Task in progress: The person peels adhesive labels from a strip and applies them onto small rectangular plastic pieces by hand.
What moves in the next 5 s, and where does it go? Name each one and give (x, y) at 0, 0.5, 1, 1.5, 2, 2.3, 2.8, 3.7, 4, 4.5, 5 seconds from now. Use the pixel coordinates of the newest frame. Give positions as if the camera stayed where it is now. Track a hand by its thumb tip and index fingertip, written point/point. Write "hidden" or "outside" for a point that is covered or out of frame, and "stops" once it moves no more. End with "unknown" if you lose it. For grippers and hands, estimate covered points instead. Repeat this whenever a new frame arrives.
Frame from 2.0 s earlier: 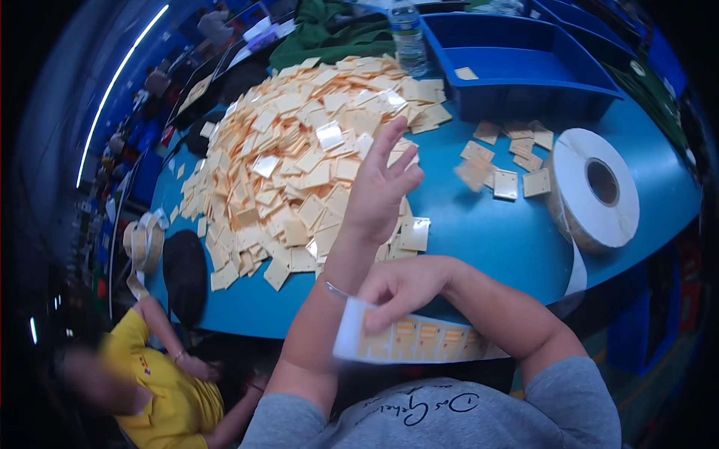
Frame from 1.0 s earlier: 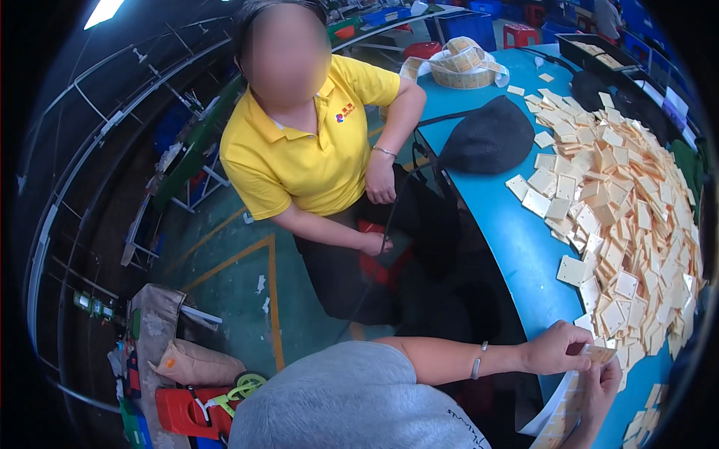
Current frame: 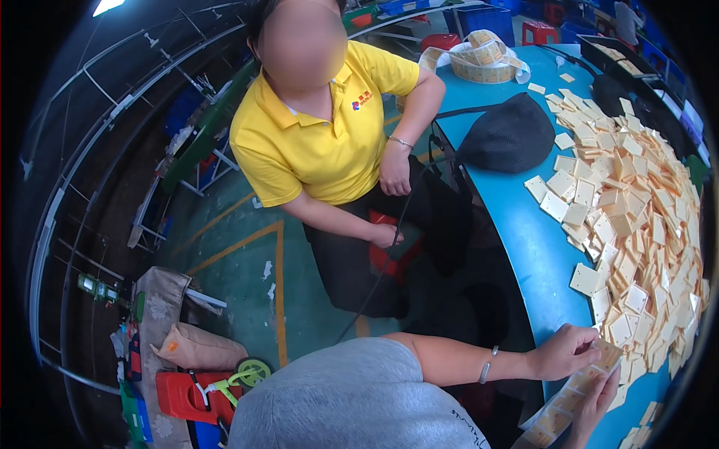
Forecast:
strip of yellow adhesive labels: (575, 393) (570, 399) (562, 405) (566, 388) (570, 399) (571, 405) (583, 388) (593, 376) (596, 372) (572, 399) (571, 397)
left hand: (597, 352)/(587, 354) (595, 360)/(587, 357) (592, 360)/(584, 363) (577, 352)/(574, 353) (592, 359)/(588, 356) (593, 366)/(591, 361) (636, 329)/(645, 235) unknown
right hand: (603, 372)/(610, 350) (605, 372)/(603, 357) (593, 377)/(592, 362) (585, 370)/(586, 354) (609, 368)/(601, 361) (610, 366)/(598, 371) (618, 354)/(605, 361) (624, 353)/(626, 344) (609, 374)/(607, 360) (608, 362)/(595, 365) (607, 356)/(593, 365)

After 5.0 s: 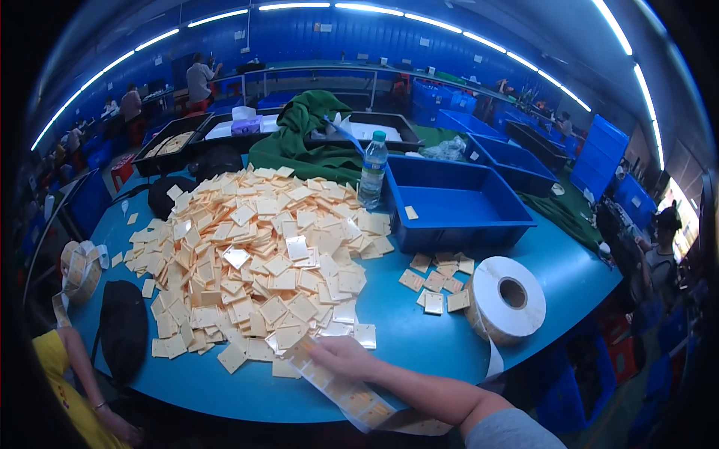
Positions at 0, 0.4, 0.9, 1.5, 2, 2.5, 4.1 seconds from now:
strip of yellow adhesive labels: (340, 387) (344, 393) (332, 402) (336, 405) (333, 408) (337, 394) (344, 406)
cream rectangular plastic piece: (233, 357) (233, 357) (233, 357) (233, 357) (243, 355) (306, 375) hidden
left hand: (218, 342)/(202, 315) (263, 388)/(244, 369) (296, 378)/(294, 372) (301, 387)/(300, 383) (251, 362)/(233, 352) (307, 387)/(296, 362) unknown
right hand: (311, 350)/(318, 361) (314, 358)/(319, 365) (307, 374)/(309, 376) (312, 380)/(315, 383) (321, 394)/(329, 399) (321, 375)/(324, 382) (308, 390)/(305, 397)

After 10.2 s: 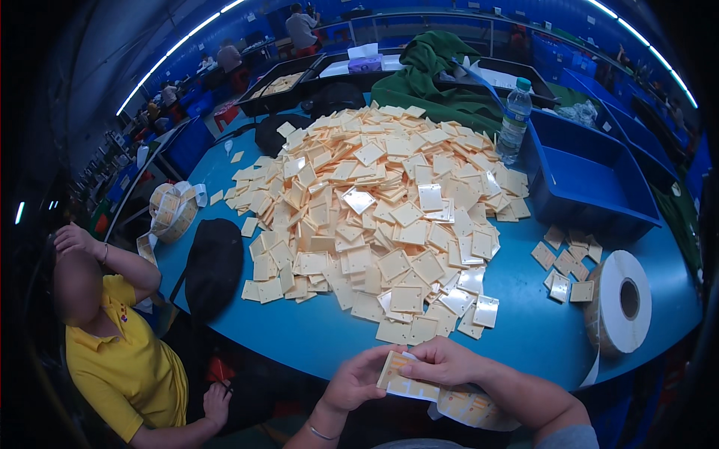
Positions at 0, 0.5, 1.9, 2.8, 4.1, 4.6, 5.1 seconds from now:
strip of yellow adhesive labels: (438, 394) (439, 395) (454, 402) (431, 403) (446, 408) (444, 378) (429, 378)
cream rectangular plastic piece: (389, 370) (390, 374) hidden (342, 364) (485, 289) hidden hidden
left hand: (387, 392)/(396, 347) (388, 398)/(397, 350) (399, 372)/(396, 366) (349, 364)/(346, 353) (483, 306)/(492, 270) (406, 355)/(402, 330) (391, 343)/(388, 332)
right hand: (406, 370)/(403, 376) (406, 372)/(406, 380) (406, 376)/(417, 373) (402, 389)/(425, 378) (431, 396)/(425, 393) (422, 341)/(429, 354) (402, 339)/(397, 329)

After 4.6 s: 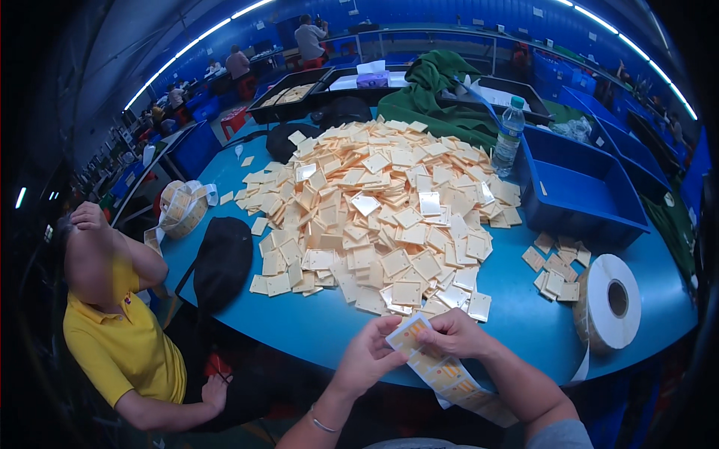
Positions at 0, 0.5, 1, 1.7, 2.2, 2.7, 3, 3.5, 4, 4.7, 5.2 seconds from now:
strip of yellow adhesive labels: (438, 368) (423, 371) (426, 371) (429, 371) (434, 374) (429, 373) (430, 373) (430, 370) (441, 365) (445, 361) (445, 376)
cream rectangular plastic piece: (277, 284) (277, 284) (277, 284) (277, 284) (277, 284) (277, 284) (277, 284) (277, 284) (279, 283) (276, 269) (423, 336)
left hand: (403, 344)/(399, 323) (388, 336)/(386, 326) (396, 331)/(397, 309) (388, 332)/(389, 337) (401, 335)/(401, 335) (400, 339)/(400, 341) (403, 340)/(400, 337) (403, 340)/(400, 339) (275, 289)/(266, 274) (273, 277)/(272, 275) (419, 357)/(421, 320)
right hand: (418, 332)/(424, 346) (399, 332)/(395, 324) (399, 320)/(396, 317) (408, 333)/(408, 334) (416, 333)/(411, 332) (417, 336)/(412, 333) (417, 342)/(410, 340) (416, 333)/(414, 339) (419, 330)/(414, 336) (428, 318)/(426, 328) (432, 333)/(423, 341)

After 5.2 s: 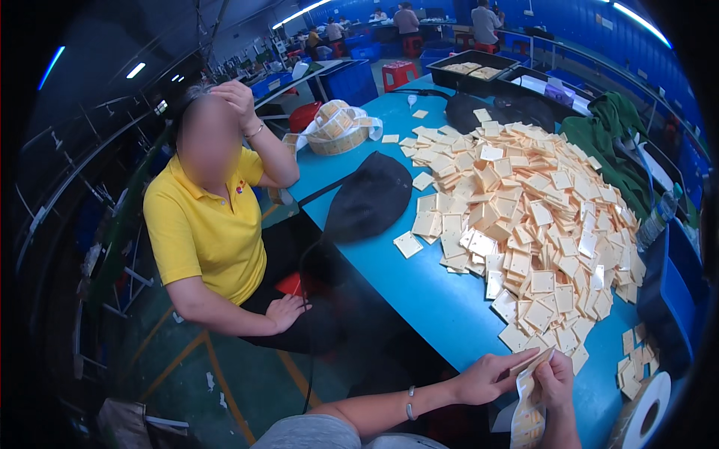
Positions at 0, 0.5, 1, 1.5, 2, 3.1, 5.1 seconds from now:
strip of yellow adhesive labels: (528, 406) (530, 409) (516, 393) (524, 425) (509, 397) (523, 398) (521, 402)
cream rectangular plastic piece: (530, 360) (535, 367) (506, 339) (506, 337) (506, 334) (512, 351) (518, 356)
left hand: (519, 378)/(540, 345) (515, 389)/(539, 357) (491, 346)/(498, 323) (492, 333)/(503, 313) (490, 337)/(503, 316) (491, 361)/(503, 340) (501, 367)/(517, 337)
right hand: (543, 361)/(530, 365) (540, 367)/(524, 363) (522, 355)/(514, 363) (528, 342)/(507, 341) (513, 349)/(498, 344) (523, 363)/(508, 364) (521, 366)/(510, 369)

